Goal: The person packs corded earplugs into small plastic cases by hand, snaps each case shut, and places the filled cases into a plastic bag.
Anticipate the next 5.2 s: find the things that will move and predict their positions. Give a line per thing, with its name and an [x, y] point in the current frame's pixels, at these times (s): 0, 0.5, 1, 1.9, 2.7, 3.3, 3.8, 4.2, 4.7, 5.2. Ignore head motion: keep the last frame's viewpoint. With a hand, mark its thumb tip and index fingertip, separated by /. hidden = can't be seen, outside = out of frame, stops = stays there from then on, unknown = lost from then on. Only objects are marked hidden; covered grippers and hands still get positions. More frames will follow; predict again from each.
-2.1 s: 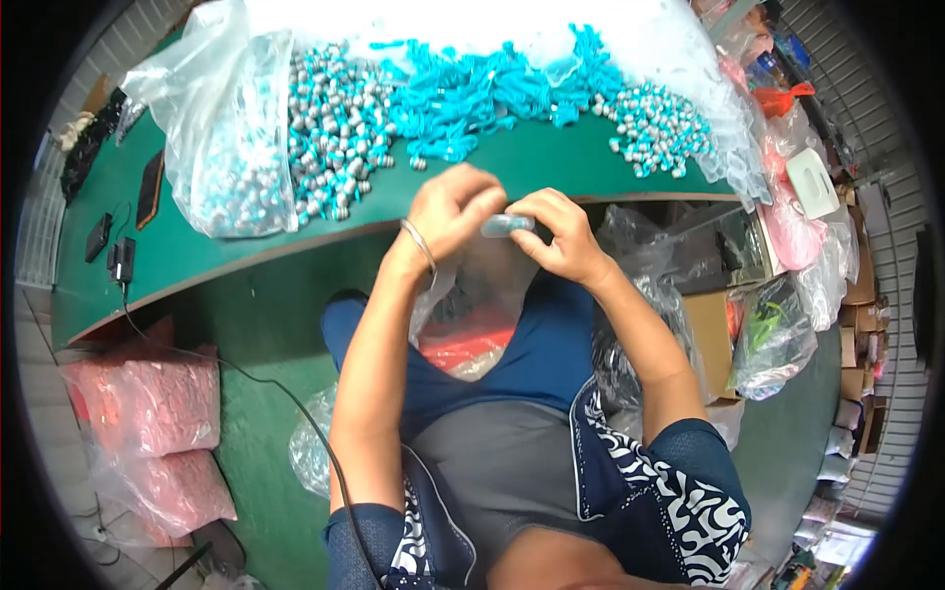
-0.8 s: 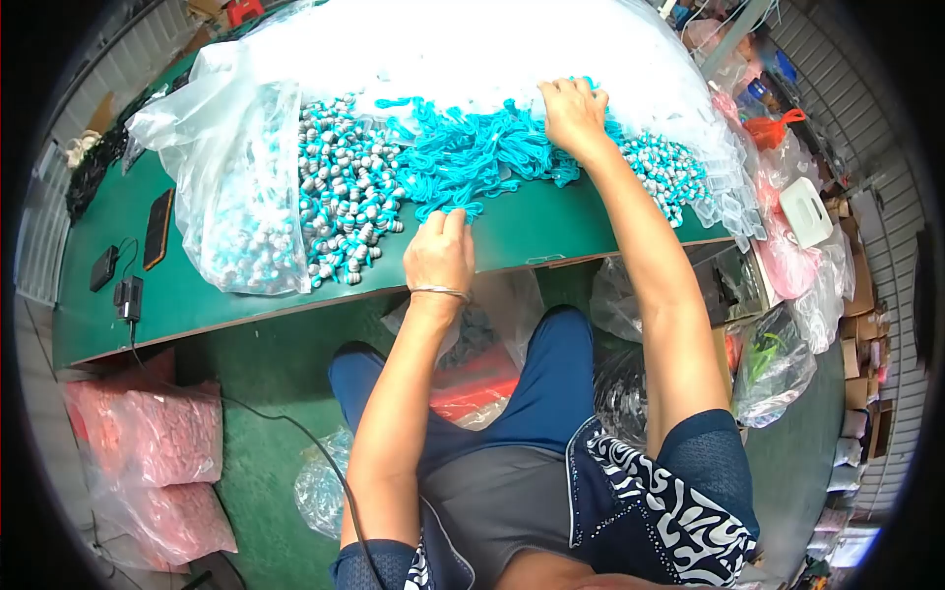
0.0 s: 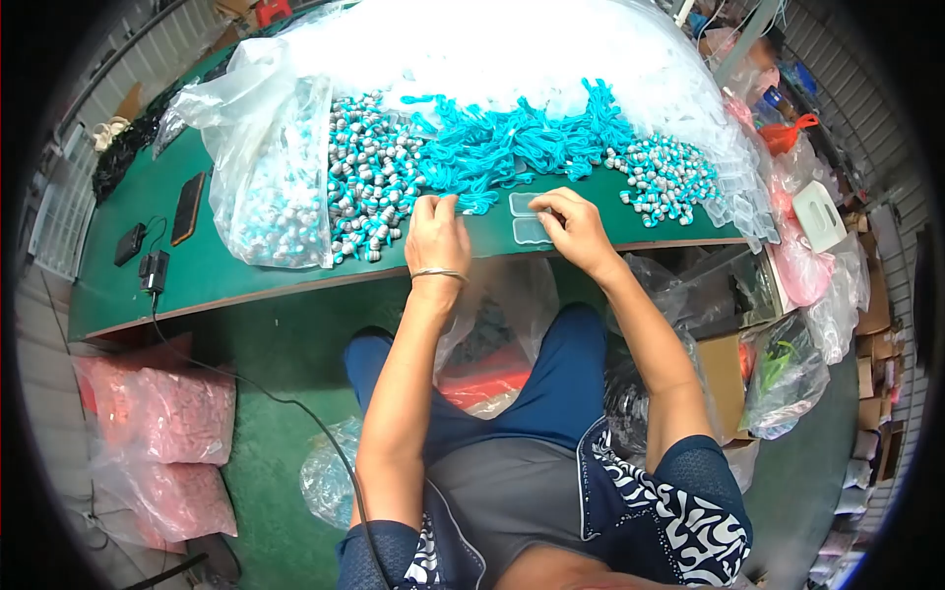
gray and turquoise earplug: hidden hidden hidden hidden hidden hidden hidden hidden [466, 217] [528, 232]
left hand: [456, 219]/[453, 197] [448, 222]/[444, 204] [508, 238]/[499, 204] [523, 235]/[514, 210] [543, 251]/[513, 202] [530, 244]/[512, 203] [450, 219]/[436, 206] [453, 224]/[455, 211] [458, 223]/[458, 215] [519, 231]/[521, 224]
right hand: [543, 216]/[536, 207] [476, 206]/[478, 203] [552, 222]/[553, 221] [559, 222]/[560, 217] [560, 218]/[556, 210] [551, 225]/[543, 213] [573, 214]/[566, 207] [647, 201]/[646, 193] [617, 196]/[616, 186] [549, 229]/[547, 222]

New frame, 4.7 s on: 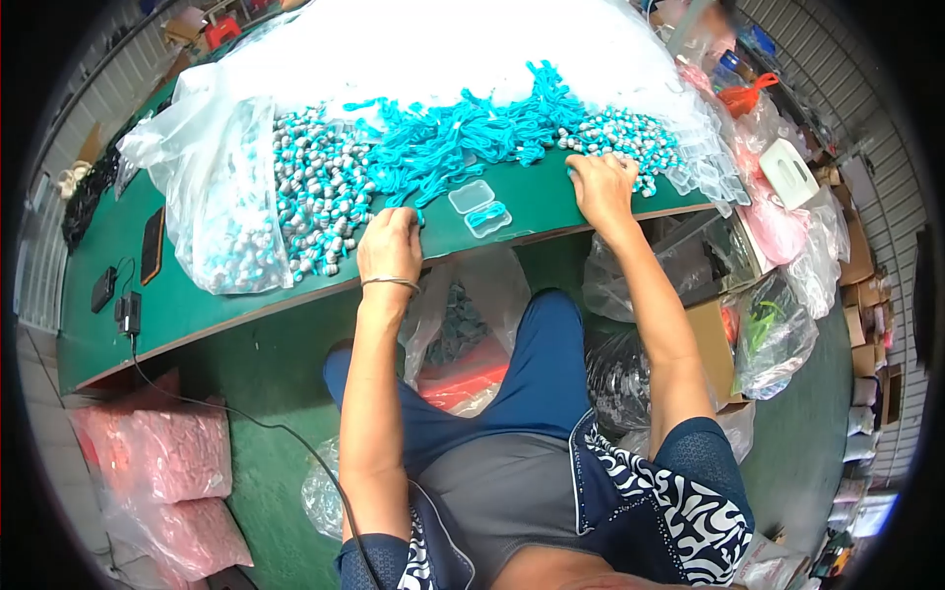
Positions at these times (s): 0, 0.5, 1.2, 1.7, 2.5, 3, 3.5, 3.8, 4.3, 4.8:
clear plastic earplug case: [480, 208] [480, 208] [482, 205] [486, 212] [494, 244] hidden hidden hidden hidden hidden
gray and turquoise earplug: [418, 218] [482, 225] [485, 225] [481, 228] hidden hidden hidden hidden hidden hidden
left hand: [411, 224]/[409, 217] [473, 225]/[474, 218] [486, 235]/[476, 206] [484, 238]/[471, 198] [475, 243]/[466, 236] [448, 224]/[443, 218] [438, 217]/[437, 210] [438, 216]/[438, 211] [440, 223]/[441, 217] [452, 223]/[438, 203]
right hand: [573, 176]/[571, 166] [504, 219]/[501, 212] [493, 193]/[486, 179] [489, 195]/[482, 182] [489, 260]/[486, 243] [478, 311]/[471, 302] [511, 147]/[506, 135] [509, 98]/[496, 84] [519, 100]/[512, 86] [498, 168]/[491, 152]

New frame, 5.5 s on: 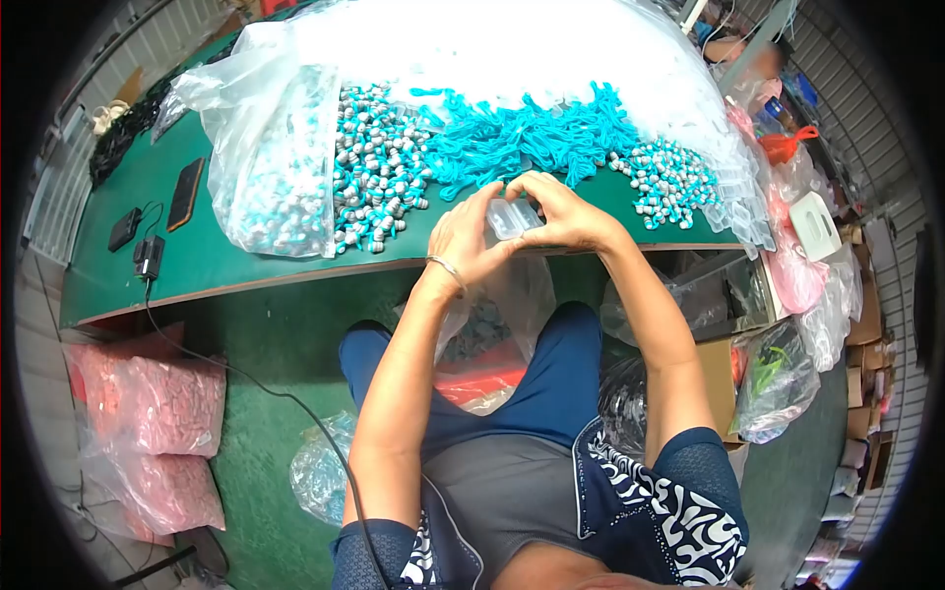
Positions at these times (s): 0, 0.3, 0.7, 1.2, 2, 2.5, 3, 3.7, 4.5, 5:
clear plastic earplug case: [511, 221] [512, 221] [514, 217] [511, 213] [528, 209] stops
clear plastic earplug case: [515, 217] [518, 216] [553, 143] [567, 125] [572, 132] stops
bundled turquoise cord: hidden hidden hidden hidden hidden hidden [580, 170] [583, 188] [524, 214] [525, 217]
left hand: [516, 244]/[495, 185] [514, 244]/[492, 192] [511, 239]/[503, 203] [482, 231]/[499, 212] [412, 203]/[412, 195] [428, 206]/[432, 203] [427, 203]/[429, 194] [446, 216]/[452, 200] [492, 221]/[508, 201] [493, 225]/[509, 207]
right hand: [519, 238]/[513, 201] [518, 248]/[512, 200] [547, 148]/[550, 117] [569, 144]/[566, 115] [534, 242]/[534, 231] [628, 199]/[627, 193] [575, 174]/[581, 167] [582, 197]/[588, 193] [539, 221]/[536, 208] [544, 238]/[539, 218]

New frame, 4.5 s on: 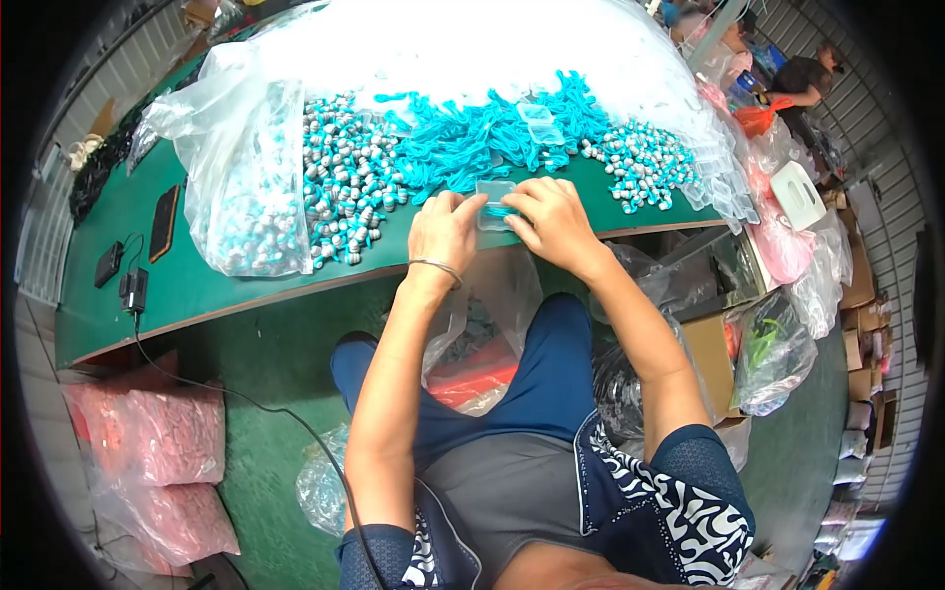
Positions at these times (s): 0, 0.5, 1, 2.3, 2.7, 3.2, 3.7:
gray and turquoise earplug: hidden hidden [459, 216] [494, 218] stops
gray and turquoise earplug: hidden hidden hidden [524, 212] [506, 220] stops
left hand: [466, 221]/[481, 199] [468, 225]/[482, 205] [456, 222]/[454, 209] [487, 220]/[489, 211] [485, 220]/[484, 215] [488, 223]/[490, 208] [489, 224]/[489, 207]
right hand: [513, 217]/[509, 204] [520, 232]/[513, 213] [617, 190]/[616, 184] [529, 218]/[529, 207] [514, 228]/[510, 217] [515, 223]/[515, 213] [521, 223]/[519, 211]

